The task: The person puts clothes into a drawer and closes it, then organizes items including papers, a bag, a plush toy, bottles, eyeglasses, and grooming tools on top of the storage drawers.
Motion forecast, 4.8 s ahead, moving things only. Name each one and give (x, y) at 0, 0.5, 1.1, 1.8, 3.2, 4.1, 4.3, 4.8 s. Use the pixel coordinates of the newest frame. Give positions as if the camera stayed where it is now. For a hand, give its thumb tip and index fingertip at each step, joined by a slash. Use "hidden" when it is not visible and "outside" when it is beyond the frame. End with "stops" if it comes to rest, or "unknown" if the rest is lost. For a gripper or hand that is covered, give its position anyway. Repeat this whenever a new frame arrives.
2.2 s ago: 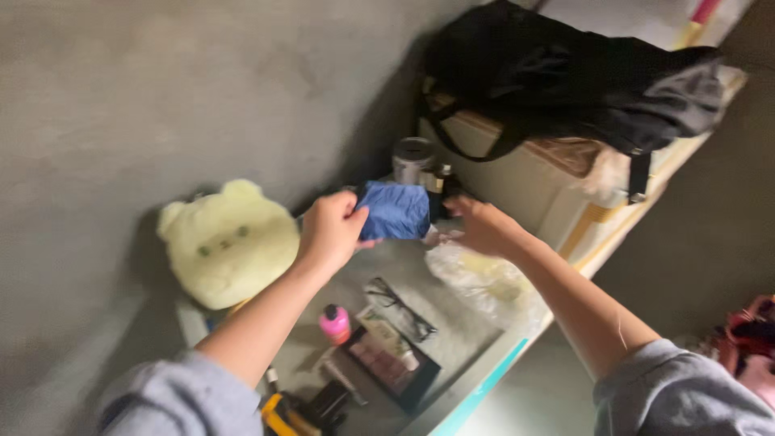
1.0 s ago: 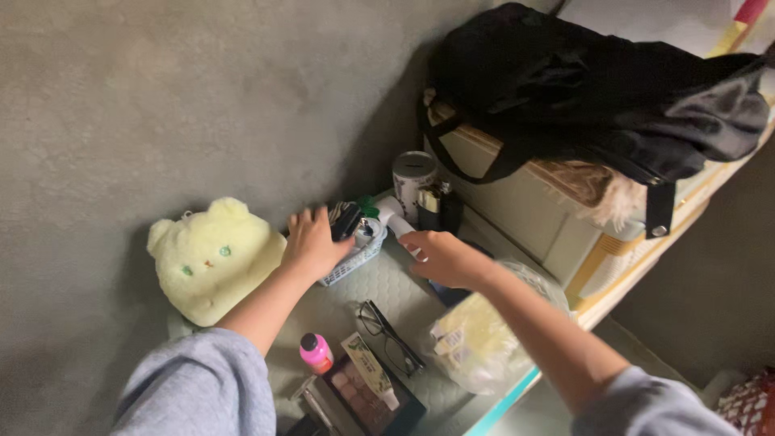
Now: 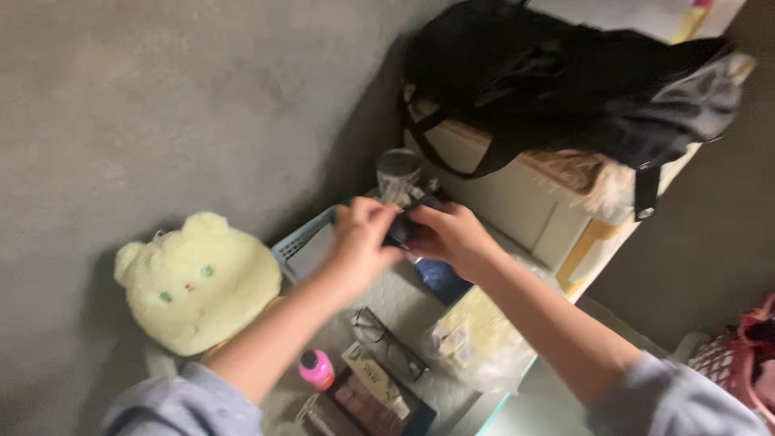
zebra-print black wallet: (409, 223) (481, 232) (457, 275) stops
small white cream jar: (355, 226) (355, 226) (356, 238) (384, 296) hidden (396, 299) stops
white paper slips: (311, 254) (311, 254) (332, 247) (345, 244) outside (623, 7) stops
green leaf ornament with beads: (351, 209) (351, 209) (351, 209) (342, 219) outside (403, 91) (365, 133) (377, 154)
left hand: (398, 255)/(392, 211) (474, 267)/(473, 237) (331, 253)/(324, 253) (344, 257)/(324, 239) outside (398, 138)/(403, 135) (376, 158)/(379, 171) (348, 201)/(350, 209)
right hand: (419, 213)/(412, 220) (482, 236)/(486, 242) (354, 253)/(364, 221) (389, 320)/(380, 282) (757, 3)/outside (419, 193)/(416, 126) (365, 237)/(346, 170) (386, 211)/(385, 206)

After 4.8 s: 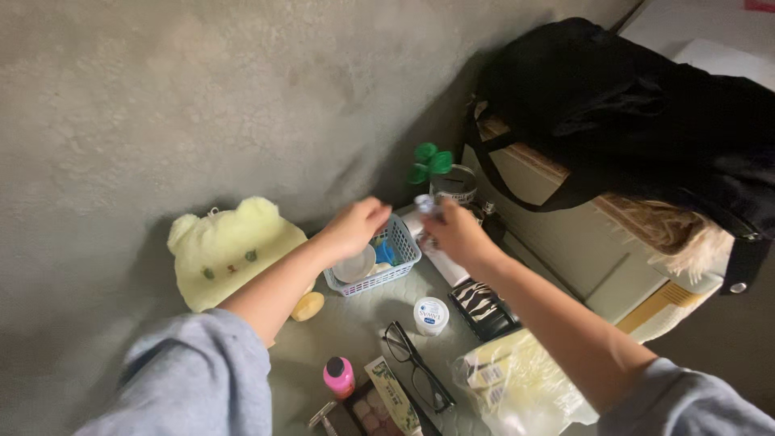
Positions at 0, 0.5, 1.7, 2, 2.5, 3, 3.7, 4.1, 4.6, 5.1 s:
green leaf ornament with beads: (429, 165) (384, 192) (353, 203) stops
round white lid: (354, 264) (336, 267) (321, 285) (315, 266) stops
pink bottle with black cap: (339, 377) (339, 377) (339, 377) (339, 377) (339, 377) (307, 363) (428, 273) (457, 248) stops
left hand: (388, 205)/(387, 214) (325, 252)/(334, 249) (360, 248)/(358, 250) (360, 252)/(351, 246) (335, 266)/(334, 269) (316, 385)/(315, 355) (429, 281)/(420, 258) (461, 264)/(450, 236) (447, 257)/(450, 245) (412, 327)/(408, 300)
right hand: (423, 223)/(423, 218) (382, 239)/(389, 228) (369, 243)/(374, 239) (369, 247)/(378, 235) (357, 258)/(363, 246) (357, 392)/(365, 350) (478, 271)/(478, 277) (508, 265)/(493, 261) (481, 277)/(460, 273) (462, 252)/(470, 244)

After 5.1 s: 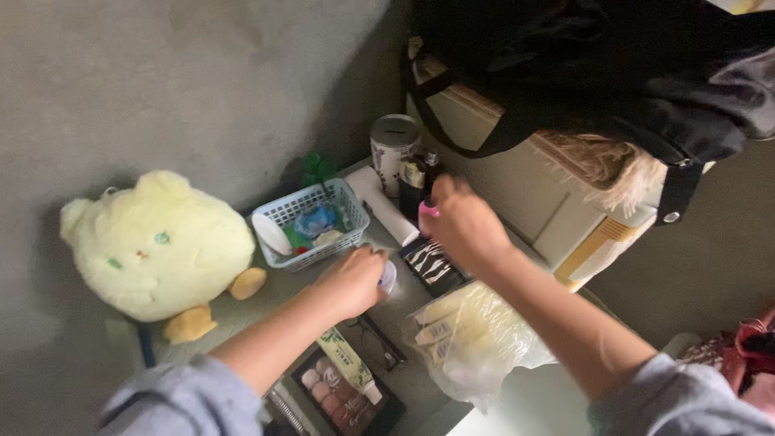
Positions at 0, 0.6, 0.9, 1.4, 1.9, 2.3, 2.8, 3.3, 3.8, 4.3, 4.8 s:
small white cream jar: (386, 276) (428, 221) (420, 222) (409, 224) (398, 225) (363, 225) stops
pink bottle with black cap: (427, 214) (447, 209) (450, 203) (420, 216) (412, 227) (393, 220) stops
black-framed eyeglasses: (375, 342) (375, 342) (375, 342) (375, 342) (375, 342) (375, 342) (375, 342) (366, 329) (371, 307) (353, 298) (357, 280)
white and green cream tube: (349, 365) (349, 365) (349, 365) (349, 365) (349, 365) (349, 365) (349, 365) (351, 368) (369, 346) (359, 381) (359, 406)
black eyeshadow palette: (343, 392) (343, 392) (343, 392) (343, 392) (343, 392) (343, 392) (343, 392) (343, 392) (343, 392) (343, 392) (366, 412)
left hand: (382, 298)/(377, 269) (421, 242)/(416, 205) (407, 230)/(408, 213) (394, 225)/(389, 217) (400, 224)/(400, 223) (321, 256)/(328, 248) (323, 269)/(312, 253) (334, 370)/(354, 340) (345, 333)/(353, 330) (341, 368)/(350, 352) (327, 429)/(377, 362)
right hand: (431, 212)/(439, 203) (443, 204)/(443, 189) (449, 204)/(452, 188) (411, 214)/(418, 201) (415, 213)/(426, 196) (366, 265)/(386, 247) (373, 261)/(385, 246) (366, 337)/(380, 310) (361, 310)/(376, 283) (346, 301)/(355, 277) (353, 285)/(367, 277)

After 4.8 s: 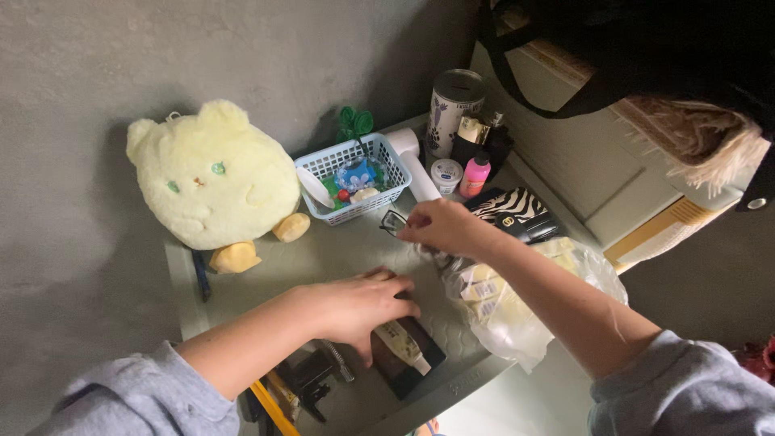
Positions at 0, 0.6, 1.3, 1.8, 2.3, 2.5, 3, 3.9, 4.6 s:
black-framed eyeglasses: (412, 233) (400, 253) (358, 250) (395, 219) stops
white and green cream tube: (401, 344) (379, 227) (344, 232) (386, 204) stops
black eyeshadow palette: (401, 354) (379, 245) (360, 254) (390, 224) stops
yellow razor: (274, 409) (274, 409) (274, 409) (276, 422) (297, 366) (302, 335) (311, 329) (348, 254) (402, 141)
silver metal razor: (335, 360) (335, 360) (335, 360) (329, 335) (310, 303) (294, 297) (320, 315) hidden (403, 139)
bunch of dark grooming tools: (305, 385) (305, 385) (305, 385) (305, 385) (305, 385) (305, 385) (294, 374) (352, 300) (386, 142)
left hand: (360, 363)/(414, 314) (359, 260)/(353, 228) (306, 258)/(322, 245) (290, 407)/(290, 348) (281, 354)/(282, 342) (280, 326)/(284, 324) (259, 409)/(301, 341) (313, 336)/(325, 317) (373, 119)/(368, 122)
right hand: (401, 240)/(413, 237) (410, 254)/(405, 248) (364, 256)/(357, 239) (320, 329)/(343, 315) (305, 286)/(308, 288) (290, 294)/(283, 296) (329, 365)/(318, 331) (354, 292)/(370, 284) (403, 169)/(401, 138)

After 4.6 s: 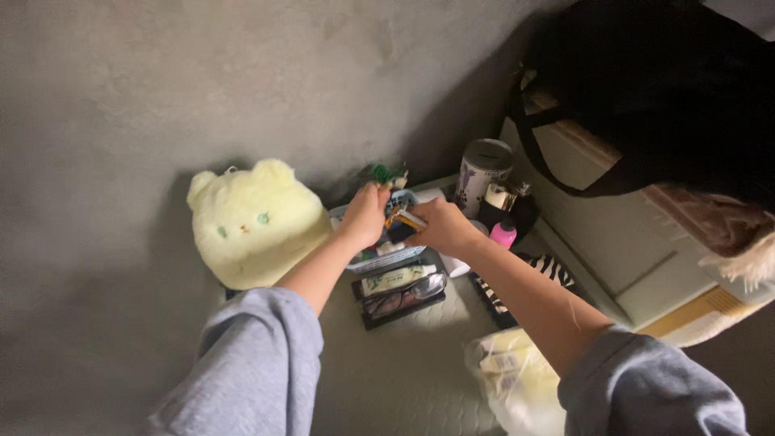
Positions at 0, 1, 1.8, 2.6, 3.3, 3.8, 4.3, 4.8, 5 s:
yellow razor: (407, 222) (391, 232) stops
silver metal razor: (409, 217) (364, 241) stops
bunch of dark grooming tools: (394, 218) (373, 228) stops
dark blue cosmetic pencils: hidden hidden (148, 358) (276, 367) (235, 392) (373, 250) hidden hidden hidden
left hand: (385, 191)/(381, 193) (236, 305)/(234, 303) (192, 332)/(203, 313) (282, 355)/(285, 343) (253, 381)/(245, 368) (346, 243)/(348, 238) (377, 216)/(369, 202) (492, 323)/(511, 261) (551, 428)/(590, 361)
right hand: (408, 245)/(409, 213) (294, 299)/(291, 294) (264, 328)/(272, 321) (311, 357)/(302, 336) (282, 356)/(280, 347) (388, 258)/(390, 235) (454, 274)/(453, 250) (483, 385)/(498, 336) outside/(581, 433)

